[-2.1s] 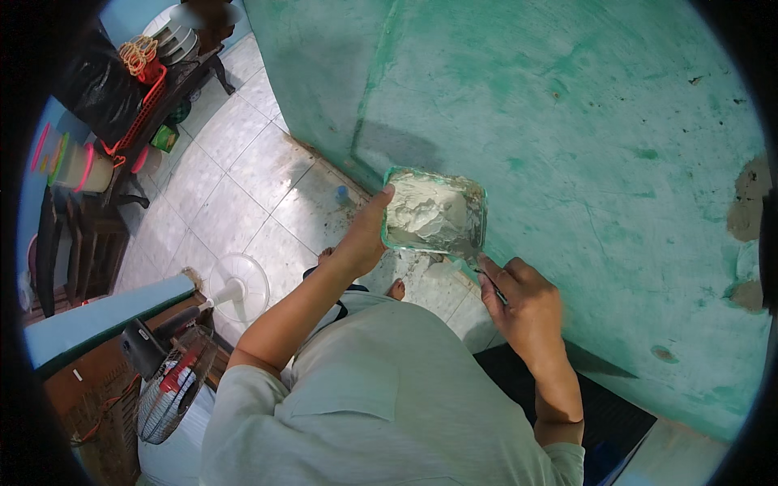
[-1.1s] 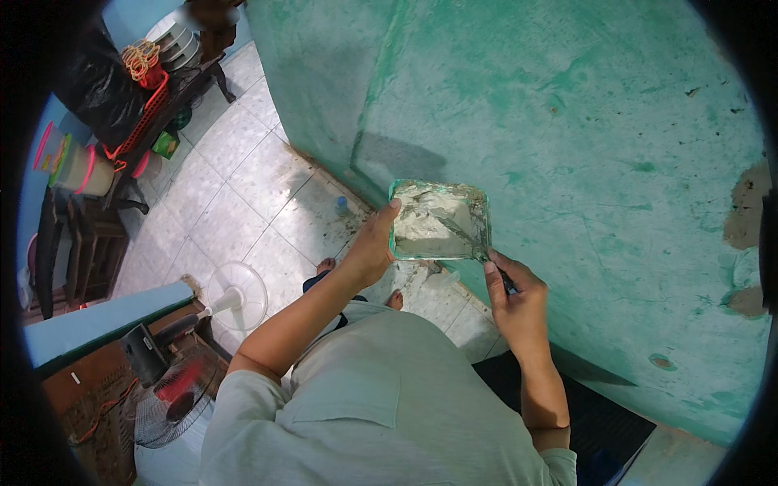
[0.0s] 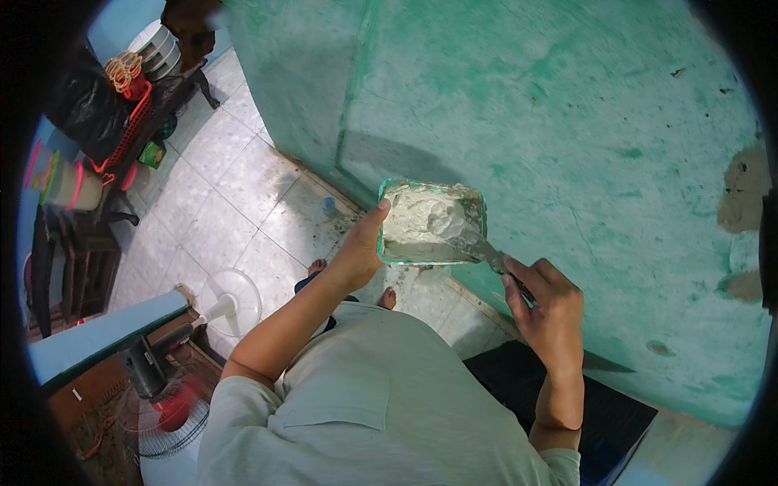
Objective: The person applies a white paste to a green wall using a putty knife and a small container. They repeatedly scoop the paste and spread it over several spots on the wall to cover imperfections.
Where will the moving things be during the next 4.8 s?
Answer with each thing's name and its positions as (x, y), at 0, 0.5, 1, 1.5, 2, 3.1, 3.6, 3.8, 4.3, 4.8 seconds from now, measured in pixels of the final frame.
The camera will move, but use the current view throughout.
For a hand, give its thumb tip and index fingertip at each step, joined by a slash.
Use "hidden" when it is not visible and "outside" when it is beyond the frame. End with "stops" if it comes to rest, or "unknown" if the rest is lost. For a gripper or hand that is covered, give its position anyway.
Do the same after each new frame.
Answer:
small green-rimmed paste container: (432, 222) (437, 229) (433, 231) (437, 234) (439, 233) (440, 229) (444, 229) (454, 230) (469, 226) (477, 231)
putty knife with green and black handle: (491, 255) (499, 257) (491, 266) (477, 269) (470, 270) (488, 271) (516, 258) (509, 264) (515, 256) (529, 268)
left hand: (383, 199)/(409, 203) (385, 202)/(411, 208) (385, 207)/(409, 210) (392, 209)/(418, 214) (391, 212)/(413, 213) (389, 203)/(419, 210) (397, 202)/(416, 200) (411, 201)/(434, 199) (439, 201)/(464, 208) (443, 210)/(468, 209)
right hand: (507, 283)/(507, 262) (532, 287)/(529, 258) (523, 291)/(517, 266) (494, 290)/(493, 266) (486, 302)/(487, 279) (501, 294)/(505, 279) (553, 273)/(538, 273) (540, 282)/(527, 289) (537, 278)/(525, 280) (548, 289)/(531, 298)

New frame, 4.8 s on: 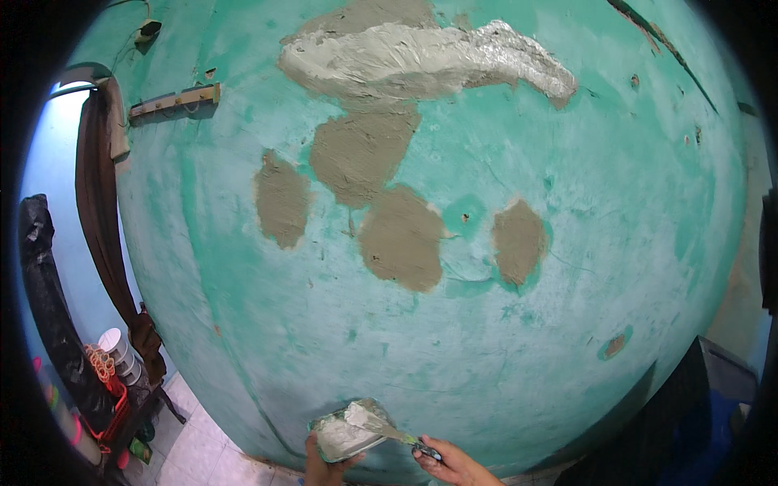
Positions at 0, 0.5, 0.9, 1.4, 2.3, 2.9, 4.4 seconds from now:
small green-rimmed paste container: (346, 434) (337, 441) (326, 444) (322, 457) (313, 462) (319, 465) (317, 456)
putty knife with green and black handle: (393, 433) (382, 430) (415, 315) (436, 27) (405, 42) (428, 41) (437, 24)
left hand: (312, 431)/(335, 426) (305, 437)/(330, 433) (326, 460)/(330, 447) (315, 465)/(325, 455) (294, 468)/(310, 460) (294, 469)/(313, 462) (282, 458)/(307, 452)
right hand: (422, 434)/(415, 447) (416, 443)/(404, 457) (457, 342)/(439, 363) (449, 43)/(455, 38) (419, 77)/(419, 59) (448, 78)/(446, 61) (450, 50)/(454, 35)

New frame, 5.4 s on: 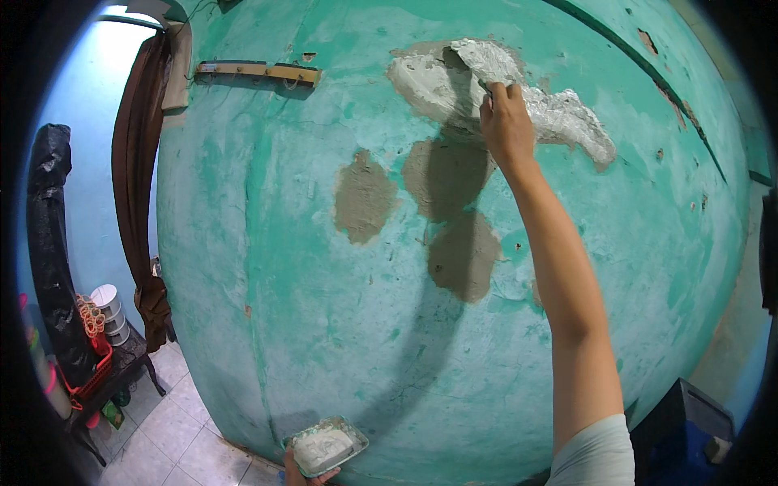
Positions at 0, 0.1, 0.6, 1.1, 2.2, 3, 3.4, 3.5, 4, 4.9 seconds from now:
small green-rimmed paste container: (326, 446) (325, 446) (313, 444) (315, 447) (325, 445) (327, 435) (328, 440) (323, 439) (332, 441) (336, 434)
putty knife with green and black handle: (478, 70) (477, 73) (499, 73) (516, 100) (551, 113) (520, 95) (555, 142) (564, 137) (557, 137) (541, 121)
left hand: (309, 454)/(318, 445) (310, 454)/(317, 444) (291, 453)/(300, 443) (293, 458)/(302, 443) (323, 463)/(325, 448) (315, 449)/(318, 435) (316, 450)/(325, 437) (303, 444)/(314, 434) (297, 436)/(320, 433) (313, 437)/(330, 431)
right hand: (491, 104)/(495, 91) (483, 104)/(486, 90) (511, 90)/(507, 94) (536, 117)/(532, 127) (568, 129)/(563, 139) (539, 110)/(537, 120) (574, 158)/(570, 167) (574, 150)/(570, 158) (572, 152)/(570, 163) (559, 140)/(557, 149)

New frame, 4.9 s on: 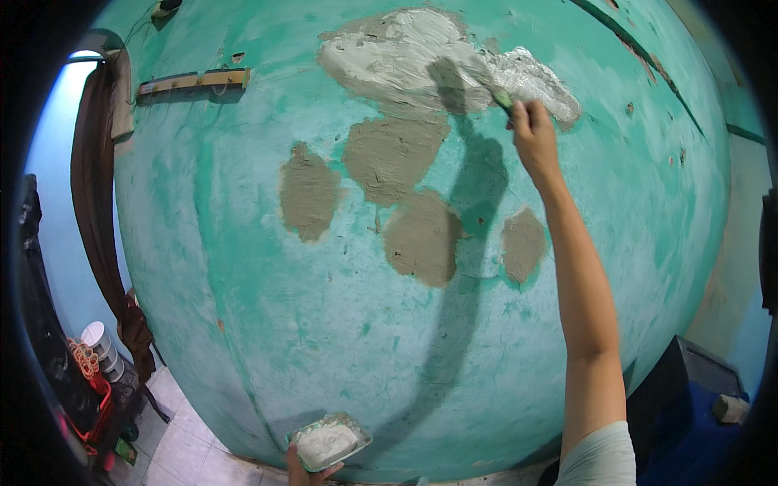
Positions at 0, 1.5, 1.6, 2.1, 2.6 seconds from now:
putty knife with green and black handle: (492, 87) (471, 35) (470, 41) (496, 51) (502, 69)
left hand: (307, 448)/(323, 439) (290, 443)/(312, 438) stops
right hand: (514, 105)/(513, 115) (485, 53)/(490, 54) (482, 56)/(486, 52) (503, 67)/(505, 65) (519, 91)/(519, 83)

